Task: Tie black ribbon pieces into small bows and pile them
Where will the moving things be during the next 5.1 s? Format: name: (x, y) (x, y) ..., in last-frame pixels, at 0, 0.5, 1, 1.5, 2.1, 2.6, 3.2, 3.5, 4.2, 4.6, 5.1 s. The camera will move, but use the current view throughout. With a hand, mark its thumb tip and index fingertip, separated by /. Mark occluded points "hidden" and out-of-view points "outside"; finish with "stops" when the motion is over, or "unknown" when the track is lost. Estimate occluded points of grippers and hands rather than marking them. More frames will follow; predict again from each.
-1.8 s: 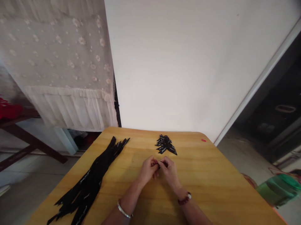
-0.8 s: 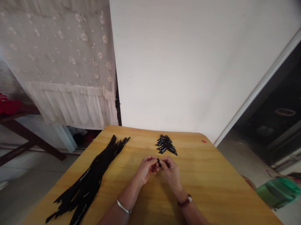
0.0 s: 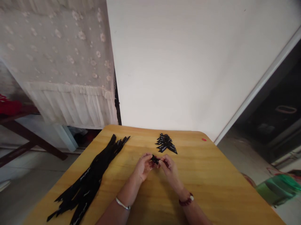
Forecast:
black ribbon bow: (156, 160) (158, 161) (161, 156) (159, 157) (160, 159) (159, 157) (159, 157) (159, 157) (158, 158) (160, 161) (160, 158)
left hand: (153, 157)/(151, 157) (154, 155)/(153, 157) (159, 161)/(160, 156) (157, 159)/(157, 147) (159, 162)/(162, 157) (158, 157)/(157, 155) (161, 161)/(160, 159) (158, 158)/(157, 159) (159, 160)/(156, 158) (157, 156)/(156, 159) (160, 160)/(157, 159)
right hand: (160, 160)/(161, 164) (163, 158)/(166, 161) (167, 157)/(170, 160) (166, 158)/(167, 158) (164, 161)/(164, 160) (163, 157)/(162, 160) (161, 157)/(161, 163) (161, 158)/(161, 163) (164, 156)/(163, 157) (161, 159)/(162, 164) (166, 154)/(163, 160)

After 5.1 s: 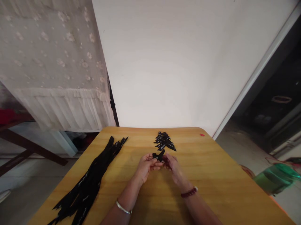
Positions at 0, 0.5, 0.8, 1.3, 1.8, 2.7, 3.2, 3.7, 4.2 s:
black ribbon bow: (159, 157) (159, 157) (157, 158) (154, 156) (156, 157) (157, 164) (160, 163) (157, 160) (159, 163)
left hand: (159, 159)/(156, 158) (158, 159)/(157, 159) (155, 156)/(154, 158) (152, 154)/(149, 155) (154, 153)/(155, 156) (163, 164)/(161, 164) (163, 168)/(161, 161) (161, 164)/(161, 161) (163, 167)/(162, 164)
right hand: (165, 153)/(162, 158) (162, 155)/(163, 158) (162, 159)/(160, 158) (162, 160)/(158, 163) (160, 158)/(162, 161) (159, 159)/(159, 159) (160, 157)/(162, 160) (161, 156)/(159, 160) (160, 155)/(161, 161)

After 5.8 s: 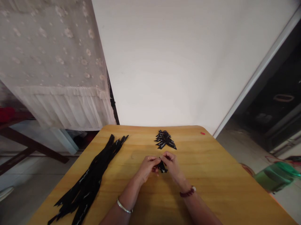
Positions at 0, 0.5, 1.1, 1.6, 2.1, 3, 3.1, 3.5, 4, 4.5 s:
black ribbon bow: (162, 166) (162, 167) (159, 166) (161, 157) (159, 158) stops
left hand: (162, 159)/(161, 165) (163, 160)/(162, 167) (159, 158)/(160, 164) (151, 151)/(152, 151) (159, 160)/(159, 157) (159, 160)/(158, 158) (160, 161)/(160, 158) (161, 161)/(160, 160) (156, 153)/(158, 159) (158, 155)/(160, 159)
right hand: (160, 156)/(164, 161) (162, 155)/(165, 160) (163, 155)/(161, 150) (164, 152)/(166, 156) (161, 155)/(161, 157) (162, 156)/(160, 158) (161, 156)/(159, 158) (160, 155)/(162, 160) stops

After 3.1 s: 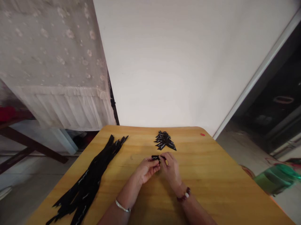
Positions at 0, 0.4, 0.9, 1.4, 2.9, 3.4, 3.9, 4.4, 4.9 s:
left hand: (160, 162)/(159, 159) (160, 162)/(159, 161) (156, 154)/(158, 160) (158, 156)/(159, 160) (158, 156)/(157, 152) (162, 162)/(161, 153) (153, 154)/(155, 153) (159, 159)/(158, 154) (156, 156)/(153, 159)
right hand: (161, 157)/(159, 159) (159, 156)/(161, 161) (160, 156)/(162, 162) (161, 156)/(163, 161) (161, 156)/(163, 162) (164, 153)/(163, 159) (165, 153)/(162, 156) (161, 157)/(163, 162) (158, 162)/(161, 164)

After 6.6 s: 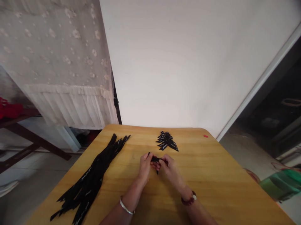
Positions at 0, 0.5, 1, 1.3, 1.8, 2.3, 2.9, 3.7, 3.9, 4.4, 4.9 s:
black ribbon bow: (156, 160) (156, 160) (160, 158) (163, 159) (164, 157) (163, 157) (164, 158) (161, 156) (161, 156) (165, 159) (164, 158)
left hand: (154, 152)/(156, 157) (153, 151)/(157, 155) (160, 160)/(158, 153) (161, 160)/(161, 160) (149, 149)/(155, 154) (158, 155)/(163, 162) (159, 156)/(162, 161) (158, 155)/(159, 160) (158, 156)/(159, 160) (158, 154)/(161, 159) (159, 157)/(159, 163)

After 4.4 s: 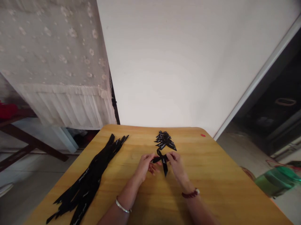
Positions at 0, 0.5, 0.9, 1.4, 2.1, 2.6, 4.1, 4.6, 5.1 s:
left hand: (156, 154)/(159, 158) (157, 157)/(157, 163) (159, 157)/(158, 162) (153, 155)/(154, 152) (156, 154)/(157, 159) (157, 155)/(156, 159) (160, 161)/(159, 162) (161, 160)/(159, 162) (158, 156)/(159, 158)
right hand: (166, 152)/(166, 158) (166, 152)/(166, 157) (168, 152)/(169, 159) (167, 151)/(169, 158) (169, 149)/(164, 156) (160, 157)/(161, 160) (163, 154)/(163, 159) (162, 156)/(165, 162) (160, 157)/(160, 162)

